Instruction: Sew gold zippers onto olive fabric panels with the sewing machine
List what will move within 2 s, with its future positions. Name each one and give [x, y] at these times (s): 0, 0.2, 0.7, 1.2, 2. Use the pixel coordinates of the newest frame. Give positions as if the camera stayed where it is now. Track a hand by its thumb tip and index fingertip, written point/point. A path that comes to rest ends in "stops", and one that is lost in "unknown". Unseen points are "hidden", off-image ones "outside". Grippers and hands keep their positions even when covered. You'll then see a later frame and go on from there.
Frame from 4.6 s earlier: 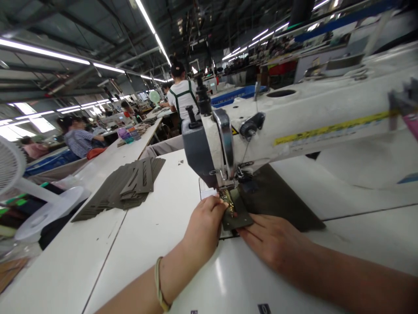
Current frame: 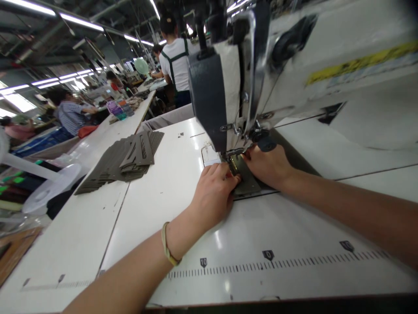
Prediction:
olive fabric panel with gold zipper: [251, 177] [250, 180] [260, 163] [257, 163] [255, 159]
right hand: [241, 154]/[243, 161] [246, 160]/[246, 165] [256, 192]/[234, 191] [254, 191]/[234, 189] [253, 183]/[234, 183]

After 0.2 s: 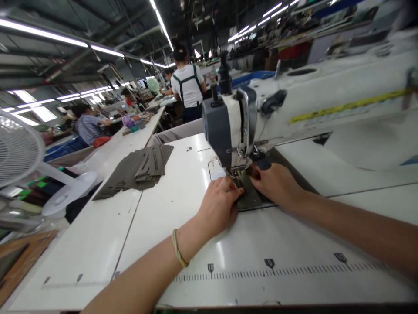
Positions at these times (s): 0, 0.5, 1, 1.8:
olive fabric panel with gold zipper: [253, 192] [261, 177] [259, 177] [257, 173]
right hand: [250, 174]/[250, 178] [258, 203]/[238, 201] [256, 202]/[239, 199] [255, 195]/[239, 194]

